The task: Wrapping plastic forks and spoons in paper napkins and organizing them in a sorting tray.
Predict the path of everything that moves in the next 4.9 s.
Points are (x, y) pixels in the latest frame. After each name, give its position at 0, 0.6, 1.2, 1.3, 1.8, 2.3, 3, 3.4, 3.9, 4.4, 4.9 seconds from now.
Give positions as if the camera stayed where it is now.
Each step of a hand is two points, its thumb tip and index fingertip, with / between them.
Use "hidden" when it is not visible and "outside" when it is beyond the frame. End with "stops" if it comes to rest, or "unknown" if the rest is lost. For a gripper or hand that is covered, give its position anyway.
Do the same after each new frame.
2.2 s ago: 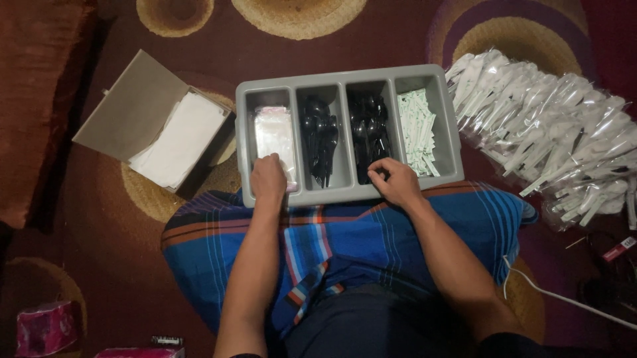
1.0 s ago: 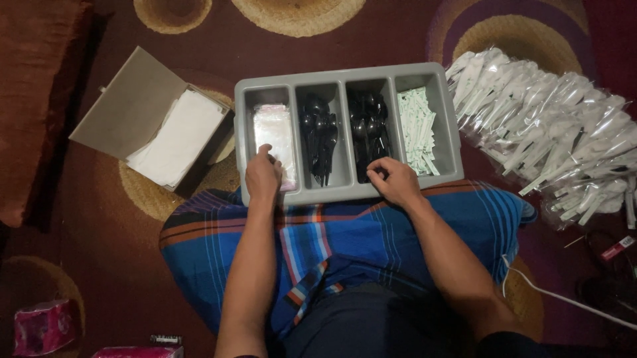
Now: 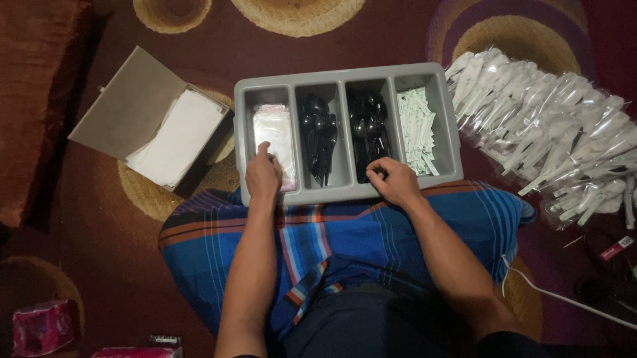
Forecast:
white paper napkin: (179, 137) (179, 137) (179, 137) (179, 137) (179, 137) (179, 137) (169, 129) (192, 147) (372, 149) (393, 167) (442, 150)
left hand: (273, 161)/(267, 145) (276, 161)/(268, 146) (282, 168)/(279, 153) (282, 168)/(278, 155) (281, 164)/(275, 156) (208, 149)/(202, 146) (129, 159)/(132, 159) (172, 147)/(159, 134) (355, 155)/(344, 136) (369, 195)/(362, 181) (365, 164)/(364, 172)
right hand: (370, 174)/(370, 173) (379, 166)/(379, 160) (398, 156)/(399, 150) (423, 143)/(426, 138) (426, 149)/(430, 143) (426, 152)/(428, 144) (403, 154)/(402, 149) (394, 157)/(393, 149) (413, 191)/(354, 171) (418, 153)/(401, 141) (468, 147)/(456, 130)

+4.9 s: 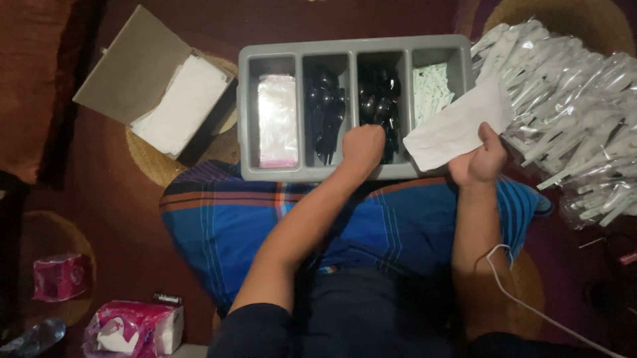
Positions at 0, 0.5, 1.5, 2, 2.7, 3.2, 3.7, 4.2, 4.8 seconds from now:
white paper napkin: (458, 125) (446, 128) (418, 131) (413, 140) (411, 149) (402, 145) (400, 144) (393, 151) (392, 153)
black plastic fork: hidden hidden (424, 137) (420, 139) (414, 145) (405, 148) (401, 147) (395, 158) (381, 173)
left hand: (373, 137)/(372, 144) (376, 133)/(368, 130) (412, 162)/(399, 143) (404, 176)/(393, 152) (395, 175)/(387, 165) (394, 170)/(386, 162) (395, 168)/(385, 165) (391, 168)/(378, 157) (384, 141)/(384, 134)
right hand: (486, 122)/(476, 102) (479, 123)/(465, 106) (429, 137)/(431, 120) (422, 137)/(422, 118) (436, 133)/(429, 119) (418, 144)/(417, 132) (412, 139)/(410, 135) (399, 144)/(408, 139) (382, 158)/(387, 152)

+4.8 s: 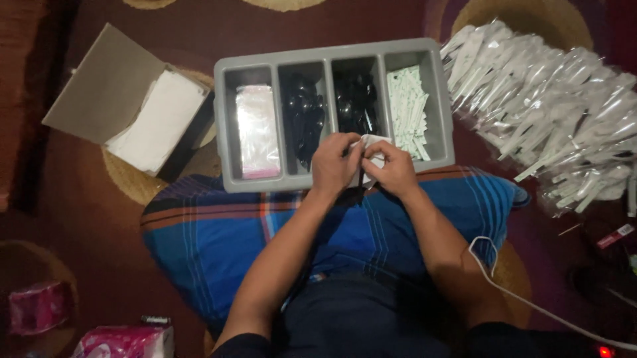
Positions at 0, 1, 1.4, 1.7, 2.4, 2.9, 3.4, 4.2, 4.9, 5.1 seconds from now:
white paper napkin: (370, 157) (364, 159) (363, 157) (365, 159) (367, 162) (366, 166) (363, 167) (358, 158) (341, 142) (339, 141)
black plastic fork: (360, 177) (358, 184) (357, 178) (362, 177) (358, 177) (359, 176) (363, 179) (358, 174) (342, 149) (340, 147)
left hand: (361, 145)/(360, 139) (360, 153)/(351, 129) (358, 148)/(355, 142) (360, 149)/(356, 142) (360, 150)/(355, 144) (361, 149)/(357, 144) (362, 155)/(355, 148) (351, 138)/(348, 134) (321, 115)/(318, 112) (319, 114)/(317, 111)
right hand: (361, 162)/(366, 156) (356, 168)/(363, 165) (361, 167)/(375, 132) (390, 139)/(369, 132) (378, 145)/(371, 149) (365, 154)/(366, 151) (365, 159)/(368, 155) (360, 165)/(365, 147) (365, 157)/(362, 160) (362, 160)/(366, 170)

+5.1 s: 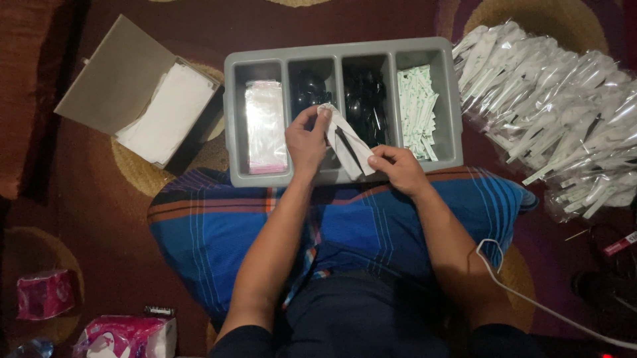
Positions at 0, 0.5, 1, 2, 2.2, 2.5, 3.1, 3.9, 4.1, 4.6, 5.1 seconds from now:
white paper napkin: (346, 140) (346, 144) (351, 157) (383, 125) stops
left hand: (328, 112)/(325, 110) (332, 114)/(329, 112) (350, 123)/(347, 119) (361, 161)/(360, 156) (365, 164)/(362, 157) (363, 163)/(360, 156) (366, 161)/(363, 156) (363, 164)/(361, 159) (370, 168)/(368, 162) (368, 167)/(361, 162) (365, 170)/(358, 164)
right hand: (369, 160)/(373, 169) (360, 171)/(373, 169) (355, 193)/(360, 134) (363, 158)/(393, 110) (364, 158)/(393, 112) (364, 156)/(395, 112) (365, 154)/(397, 113) (373, 148)/(397, 110) (374, 148)/(400, 110) (372, 151)/(394, 112) (370, 154)/(393, 113)

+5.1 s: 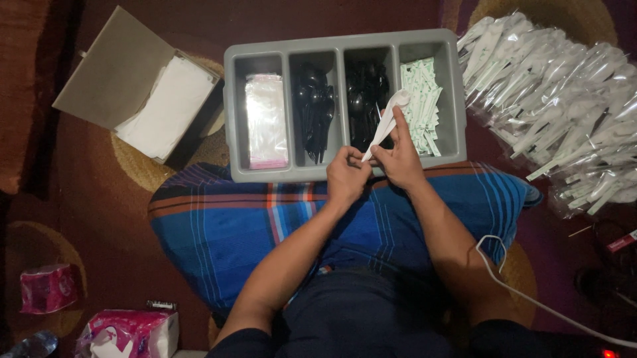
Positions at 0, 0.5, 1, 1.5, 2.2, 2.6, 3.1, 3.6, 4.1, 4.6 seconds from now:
white paper napkin: (386, 121) (388, 120) (385, 126) (377, 132) (377, 122) (373, 126) (372, 127) (365, 139) (362, 142) (369, 130)
left hand: (368, 165)/(361, 160) (366, 159)/(366, 153) (373, 173)/(370, 167) (365, 184)/(359, 181) (374, 169)/(369, 158) (370, 168)/(367, 162) (365, 167)/(358, 161) (362, 110)/(360, 104) (359, 115)/(358, 110) (339, 111)/(333, 102)
right hand: (373, 149)/(398, 107) (373, 145)/(399, 106) (373, 150)/(393, 113) (368, 161)/(380, 119) (369, 155)/(384, 111) (365, 159)/(382, 110) (367, 161)/(378, 113) (364, 169)/(369, 122) (362, 169)/(368, 118) (367, 162)/(384, 107)

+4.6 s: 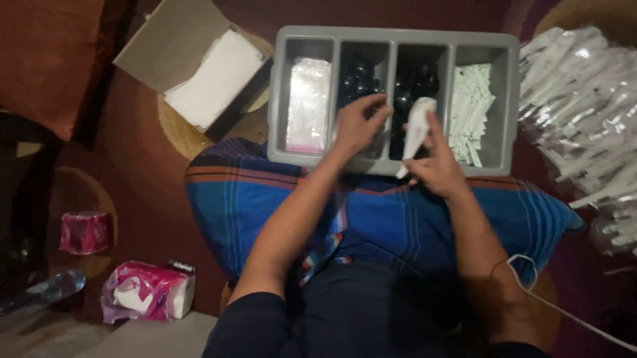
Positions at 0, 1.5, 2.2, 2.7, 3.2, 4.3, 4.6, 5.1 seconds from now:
white paper napkin: (416, 132) (579, 126) (537, 111) (513, 106) (498, 108) (492, 113) (516, 111) (508, 117)
paper-wrapped toothpick: hidden hidden (475, 90) (496, 123) (484, 123) (483, 125) (508, 123) (502, 126)
left hand: (390, 108)/(384, 98) (466, 115)/(466, 120) (467, 101)/(463, 105) (476, 129)/(476, 128) (466, 131)/(463, 131) (467, 142)/(465, 140) (523, 298)/(524, 291) (399, 343)/(414, 353)
right hand: (407, 165)/(437, 111) (550, 138)/(627, 121) (503, 133)/(575, 104) (480, 129)/(540, 99) (473, 137)/(526, 96) (479, 132)/(519, 100) (491, 132)/(538, 98) (491, 137)/(534, 110)

